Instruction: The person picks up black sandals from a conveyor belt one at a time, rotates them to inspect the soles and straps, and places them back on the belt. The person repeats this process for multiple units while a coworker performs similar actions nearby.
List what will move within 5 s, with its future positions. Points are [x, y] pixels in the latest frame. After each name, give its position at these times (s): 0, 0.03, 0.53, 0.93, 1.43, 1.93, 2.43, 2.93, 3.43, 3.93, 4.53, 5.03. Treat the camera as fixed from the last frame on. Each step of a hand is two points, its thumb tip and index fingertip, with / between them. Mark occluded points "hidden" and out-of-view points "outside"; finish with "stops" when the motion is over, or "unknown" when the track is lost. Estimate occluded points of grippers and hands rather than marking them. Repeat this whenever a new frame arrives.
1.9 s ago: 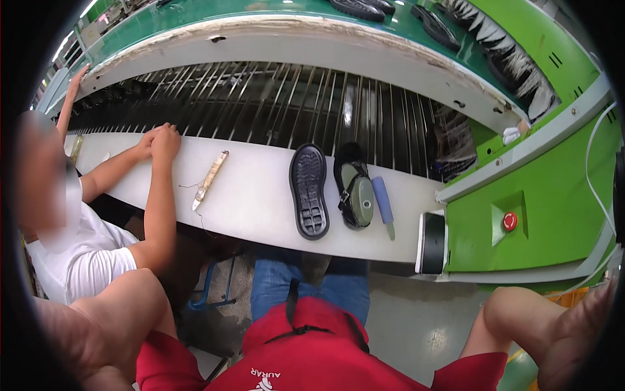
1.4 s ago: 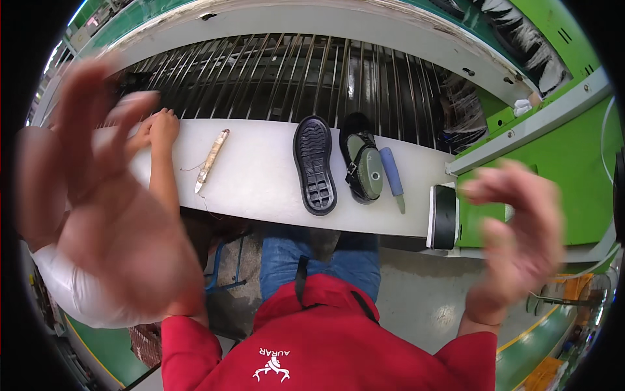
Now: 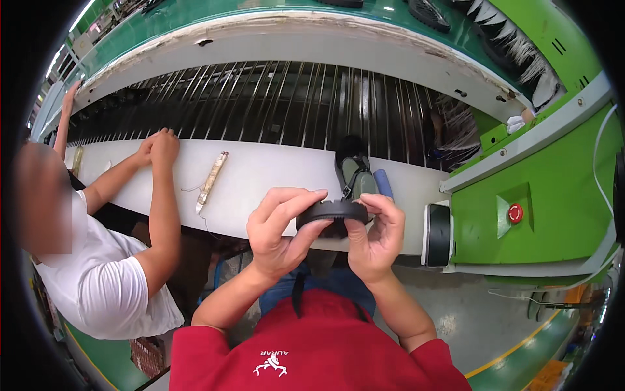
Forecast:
black rubber sole: [332, 215] [330, 222] [337, 241] [313, 192] [307, 194] [312, 202] [309, 192] [308, 193] [310, 193] [311, 196] [315, 211] [328, 205]
glossy black sandal upper on green last: [354, 171] [354, 171] [354, 171] [355, 174] [373, 190] [364, 221] [326, 240] [325, 242] [321, 244] [320, 247] [330, 256] [337, 252]
left hand: [325, 218]/[319, 193] [326, 216]/[319, 191] [328, 193]/[332, 184] [302, 146]/[301, 143] [275, 139]/[303, 139] [298, 170]/[309, 152] [337, 230]/[315, 162] [335, 225]/[315, 168] [334, 223]/[317, 171] [337, 230]/[321, 176] [339, 242]/[329, 192] [353, 235]/[348, 192]
right hand: [342, 219]/[358, 197] [345, 217]/[361, 195] [363, 200]/[357, 187] [349, 191]/[374, 159] [356, 227]/[390, 204] [338, 271]/[384, 240] [317, 285]/[349, 254] [316, 284]/[347, 252] [316, 284]/[349, 251] [316, 283]/[348, 252] [314, 283]/[350, 256] [329, 285]/[363, 251]

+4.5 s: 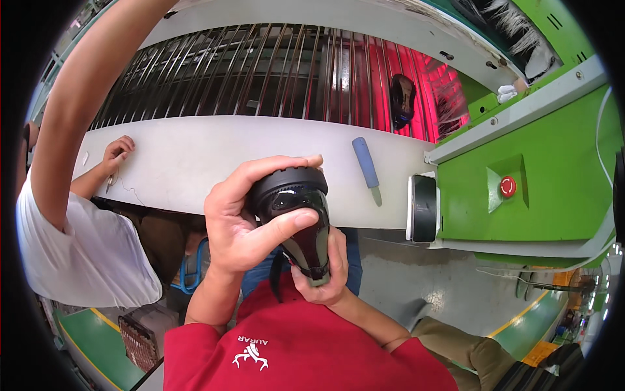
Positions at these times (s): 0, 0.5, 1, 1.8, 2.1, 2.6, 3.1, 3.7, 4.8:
black rubber sole: [287, 182] [301, 176] [340, 163] [321, 165] [277, 155] [262, 226] [269, 232] [277, 183] [333, 171]
glossy black sandal upper on green last: [303, 233] [315, 226] [357, 198] [346, 198] [300, 213] [268, 278] [273, 283] [286, 240] [291, 183]
left hand: [312, 216]/[298, 158] [328, 207]/[321, 157] [322, 212]/[310, 177] [306, 208]/[299, 186] [280, 219]/[250, 175] [217, 232]/[255, 220] [225, 241]/[254, 219] [263, 203]/[245, 177] [306, 205]/[285, 152]
right hand: [293, 263]/[329, 231] [310, 264]/[344, 225] [357, 247]/[362, 206] [348, 244]/[358, 201] [309, 264]/[331, 225] [271, 262]/[283, 224] [289, 248]/[287, 233] [300, 276]/[311, 246] [397, 165]/[344, 127]

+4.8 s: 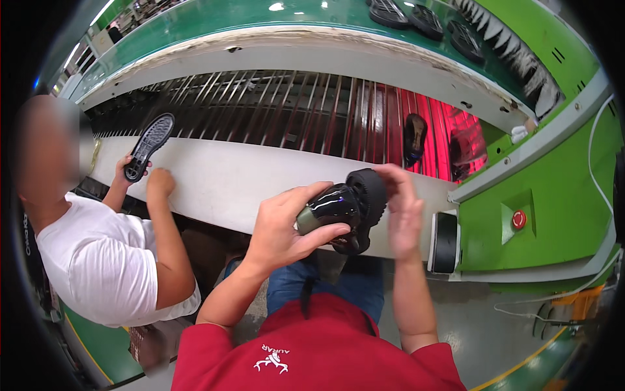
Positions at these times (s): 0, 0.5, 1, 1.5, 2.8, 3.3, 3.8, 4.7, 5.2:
black rubber sole: [369, 203] [376, 210] [376, 209] [382, 221] [336, 256] [336, 245] [339, 237] [340, 231] [304, 199]
glossy black sandal upper on green last: [334, 211] [349, 228] [345, 222] [355, 234] [332, 234] [336, 221] [336, 211] [340, 207] [325, 253]
left hand: [345, 230]/[331, 185] [355, 249]/[342, 204] [357, 241]/[340, 200] [364, 261]/[350, 212] [293, 258]/[314, 239] [319, 250]/[323, 213] [331, 243]/[333, 194] [327, 230]/[344, 184] [320, 237]/[317, 180]
right hand: [421, 200]/[379, 167] [405, 193]/[362, 184] [401, 193]/[364, 182] [405, 211]/[370, 195] [350, 254]/[349, 212] [348, 248]/[362, 210] [333, 239]/[353, 208] [337, 232]/[358, 205] [322, 275]/[376, 198]

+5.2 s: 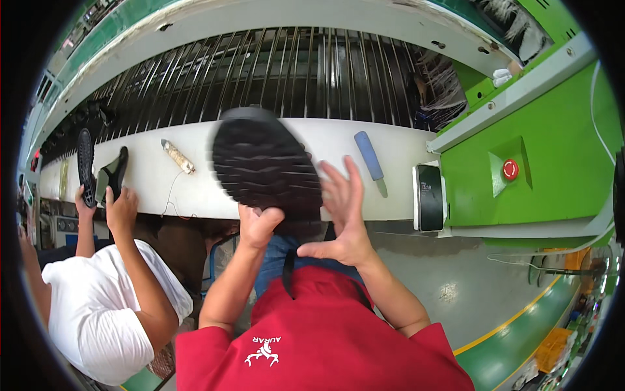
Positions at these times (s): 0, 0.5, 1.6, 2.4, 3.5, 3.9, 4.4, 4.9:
black rubber sole: [266, 171] [294, 195] [262, 195] outside outside outside hidden hidden
glossy black sandal upper on green last: [298, 229] [297, 170] [299, 174] outside outside outside hidden hidden
black rubber sole: hidden hidden hidden outside outside outside [256, 82] [337, 132]
left hand: [285, 214]/[276, 147] [290, 200]/[268, 159] [304, 248]/[258, 165] unknown
right hand: [298, 254]/[348, 158] [314, 208]/[324, 157] [342, 233]/[332, 159] [313, 204]/[341, 152] [362, 170]/[372, 147] [359, 168]/[370, 145] [372, 156]/[388, 133] [362, 134]/[363, 117]

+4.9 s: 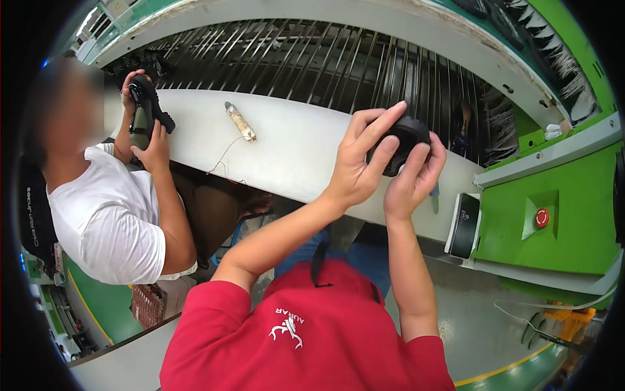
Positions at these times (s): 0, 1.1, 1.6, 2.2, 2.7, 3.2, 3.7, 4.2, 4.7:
black rubber sole: [400, 142] [387, 170] [368, 161] [358, 163] [348, 160] [350, 150] [354, 153] [353, 156] [357, 137]
glossy black sandal upper on green last: [463, 127] [463, 127] [463, 127] [463, 116] [386, 149] [388, 154] [417, 170] [389, 193] [371, 194]
left hand: [395, 141]/[399, 111] [395, 134]/[390, 120] [369, 107]/[371, 113] [341, 100]/[350, 115] [335, 101]/[338, 112] [338, 88]/[344, 98] [322, 87]/[357, 96] [345, 116]/[357, 105] [378, 169]/[372, 111]
right hand: [421, 149]/[424, 133] [421, 148]/[416, 141] [429, 115]/[429, 117] [453, 126]/[473, 121] [398, 193]/[381, 180] [386, 166]/[404, 154] [395, 203]/[431, 182] [362, 234]/[407, 202] [350, 239]/[392, 205]

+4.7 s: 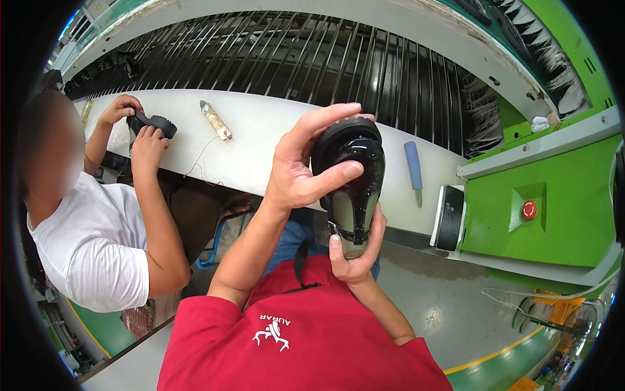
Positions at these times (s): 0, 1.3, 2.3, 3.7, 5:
black rubber sole: [337, 134] [329, 138] [347, 127] [344, 130] [350, 143]
glossy black sandal upper on green last: [353, 191] [354, 187] [348, 192] [348, 194] [368, 202]
left hand: [359, 168]/[352, 106] [298, 117]/[350, 103] [364, 164]/[355, 110] [364, 171]/[355, 115] [379, 184]/[374, 130]
right hand: [333, 238]/[375, 201] [331, 235]/[375, 198] [329, 237]/[372, 199] [327, 242]/[371, 202] [346, 247]/[384, 202]

